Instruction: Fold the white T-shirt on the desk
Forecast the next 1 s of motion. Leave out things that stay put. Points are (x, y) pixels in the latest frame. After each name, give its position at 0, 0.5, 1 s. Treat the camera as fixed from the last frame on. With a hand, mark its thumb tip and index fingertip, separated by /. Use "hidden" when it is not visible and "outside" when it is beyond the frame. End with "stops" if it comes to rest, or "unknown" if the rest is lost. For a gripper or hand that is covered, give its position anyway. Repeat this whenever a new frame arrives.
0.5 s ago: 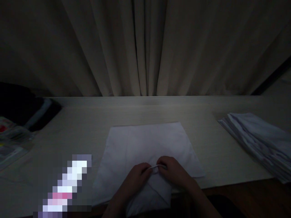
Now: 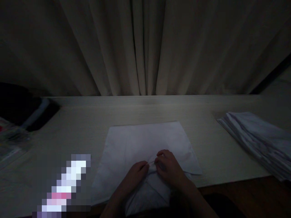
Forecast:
left hand: (149, 164)/(150, 171) (150, 165)/(150, 170) (150, 171)/(153, 167)

